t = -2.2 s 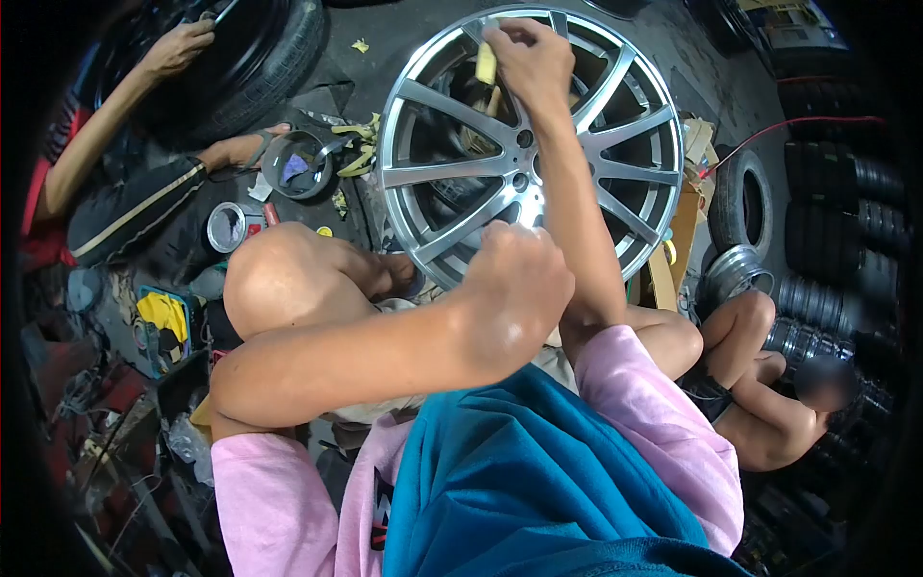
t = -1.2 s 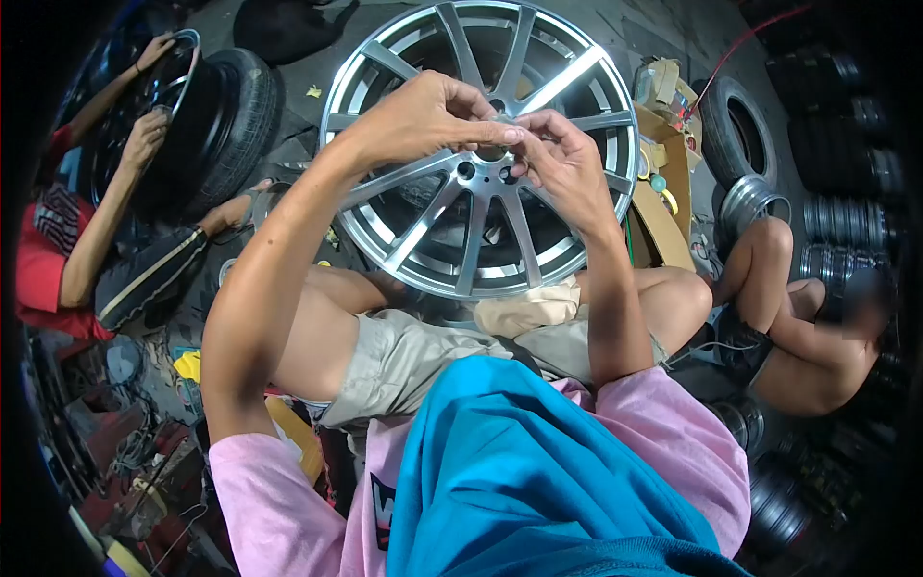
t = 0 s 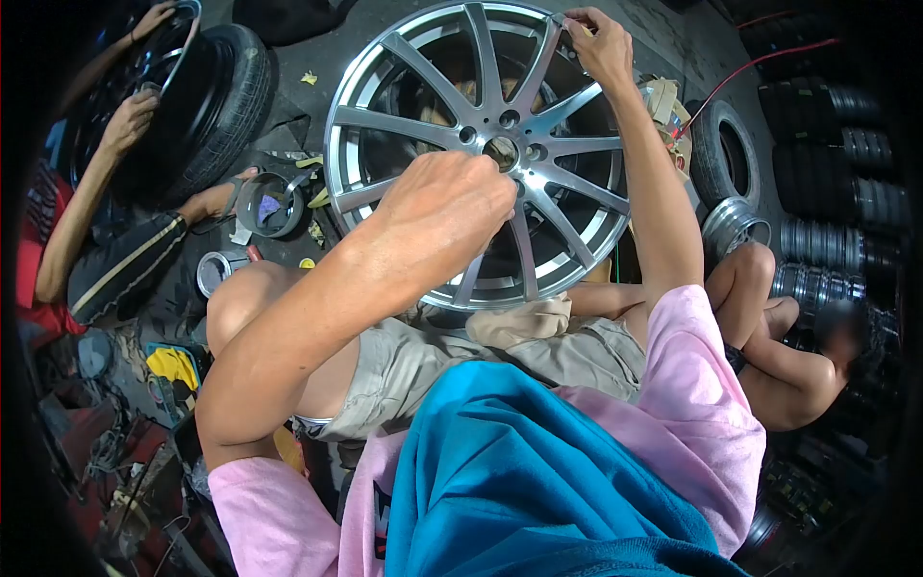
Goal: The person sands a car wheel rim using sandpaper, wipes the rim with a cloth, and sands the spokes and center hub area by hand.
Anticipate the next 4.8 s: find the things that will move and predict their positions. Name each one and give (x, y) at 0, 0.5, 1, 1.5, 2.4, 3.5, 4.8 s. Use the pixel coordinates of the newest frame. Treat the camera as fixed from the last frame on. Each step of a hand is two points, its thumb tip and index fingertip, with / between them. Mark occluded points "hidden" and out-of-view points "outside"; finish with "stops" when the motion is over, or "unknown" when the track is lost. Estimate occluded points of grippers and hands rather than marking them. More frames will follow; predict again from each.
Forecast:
small yellow-handled scraper blade: (574, 27) (576, 31) (577, 48) (575, 50) (553, 94) (531, 122) (651, 227)
left hand: (496, 214)/(482, 202) (494, 219)/(481, 206) (495, 221)/(481, 211) (494, 224)/(482, 211) (492, 231)/(487, 216) (491, 236)/(487, 216) (409, 143)/(391, 126)
right hand: (577, 20)/(574, 14) (566, 24)/(570, 18) (562, 42)/(566, 35) (561, 44)/(566, 37) (541, 86)/(545, 82) (522, 114)/(527, 112) (633, 217)/(634, 231)

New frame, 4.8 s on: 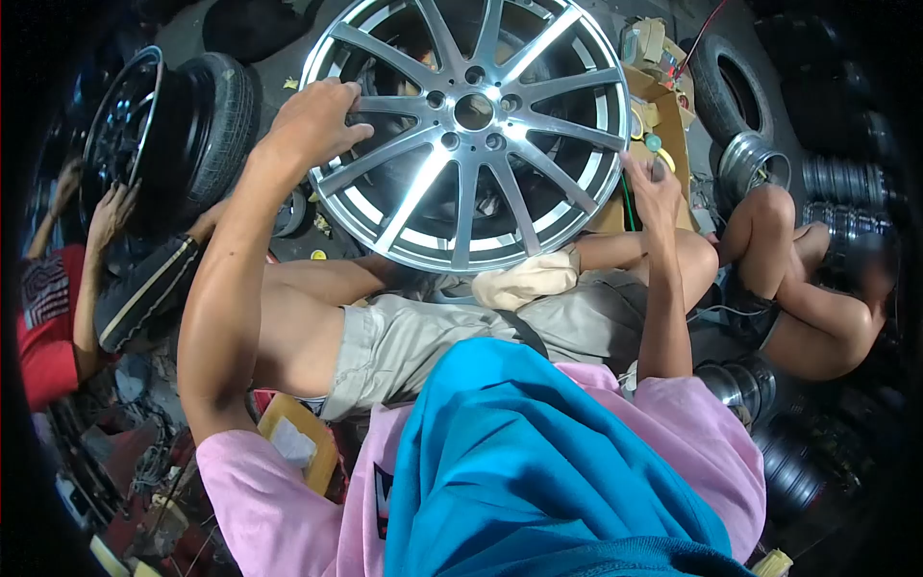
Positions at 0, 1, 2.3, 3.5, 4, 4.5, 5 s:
small yellow-handled scraper blade: (648, 162) (621, 206) (479, 151) (431, 107) (419, 105) (383, 93) (385, 94)
left hand: (366, 119)/(347, 108) (402, 172)/(391, 165) (451, 150)/(438, 154) (437, 145)/(426, 131) (420, 141)/(413, 130) (392, 128)/(383, 120) (386, 129)/(381, 127)
right hand: (625, 153)/(632, 169) (604, 184)/(598, 196) (478, 148)/(469, 136) (431, 123)/(432, 99) (418, 120)/(420, 96) (382, 111)/(385, 89) (386, 113)/(388, 89)

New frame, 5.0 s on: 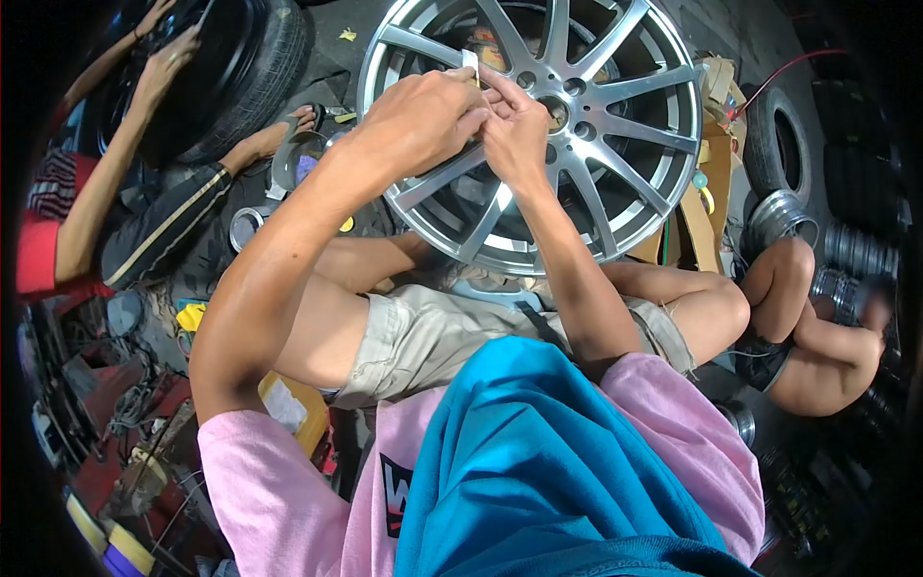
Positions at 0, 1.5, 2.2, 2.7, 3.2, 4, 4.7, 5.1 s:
small yellow-handled scraper blade: (475, 74) (458, 65) (424, 50) (409, 44) (401, 42) (484, 99) outside outside
left hand: (476, 114)/(468, 109) (461, 108)/(457, 101) (438, 77)/(429, 66) (428, 72)/(418, 64) (426, 66)/(407, 71) (463, 55)/(443, 72) (463, 94)/(461, 85) (466, 102)/(459, 94)
right hand: (473, 94)/(478, 69) (458, 85)/(461, 62) (424, 65)/(430, 38) (408, 61)/(419, 38) (401, 62)/(409, 40) (477, 82)/(469, 81) outside outside

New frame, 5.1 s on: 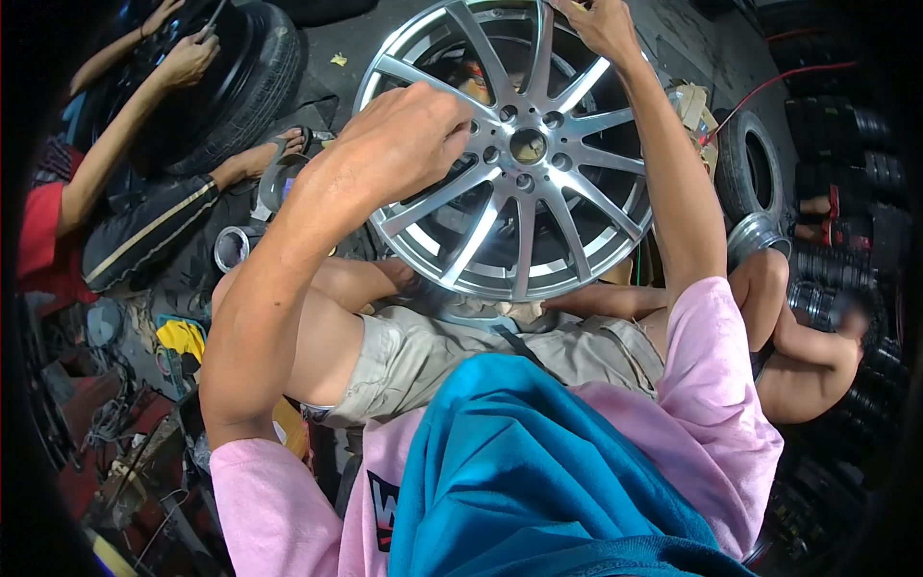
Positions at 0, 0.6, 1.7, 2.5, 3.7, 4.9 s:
small yellow-handled scraper blade: (573, 4) (568, 27) (561, 83) (521, 125) (538, 275) (562, 104)
left hand: (457, 134)/(451, 126) (453, 137)/(444, 130) (454, 144)/(445, 140) (458, 153)/(446, 145) (525, 165)/(538, 125) (517, 237)/(491, 223)
right hand: outside (555, 28)/(560, 26) (546, 78)/(551, 75) (524, 108)/(529, 112) (536, 276)/(539, 271) (554, 107)/(554, 93)

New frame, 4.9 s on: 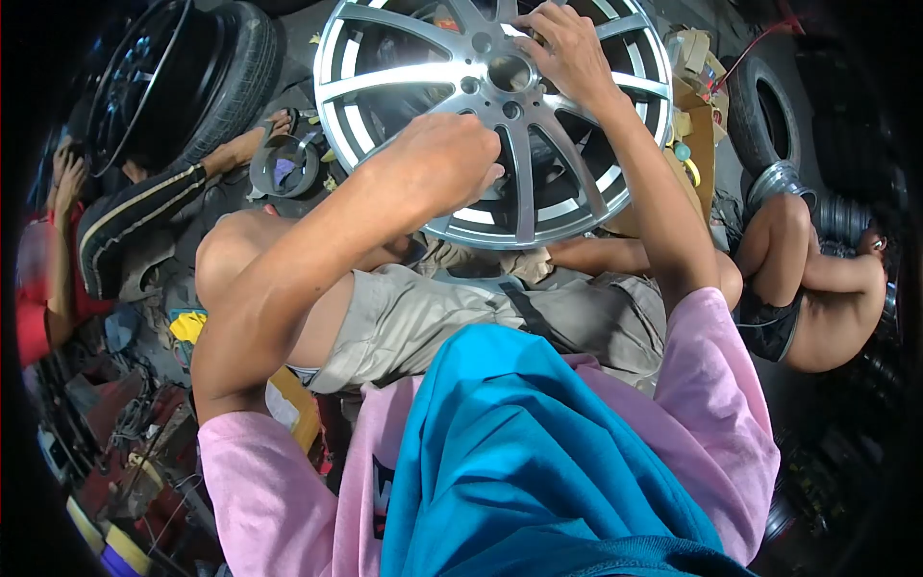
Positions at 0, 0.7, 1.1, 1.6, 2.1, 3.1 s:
small yellow-handled scraper blade: (534, 35) (591, 117) (620, 181) (600, 192) (608, 181) (560, 138)
left hand: (494, 175)/(465, 164) (499, 250)/(468, 237) (488, 160)/(469, 113) (533, 146)/(511, 142) (543, 151)/(530, 147) (477, 228)/(461, 215)
right hand: (524, 39)/(522, 24) (578, 121)/(577, 101) (607, 184)/(610, 166) (586, 195)/(585, 173) (597, 185)/(595, 163) (545, 133)/(552, 117)

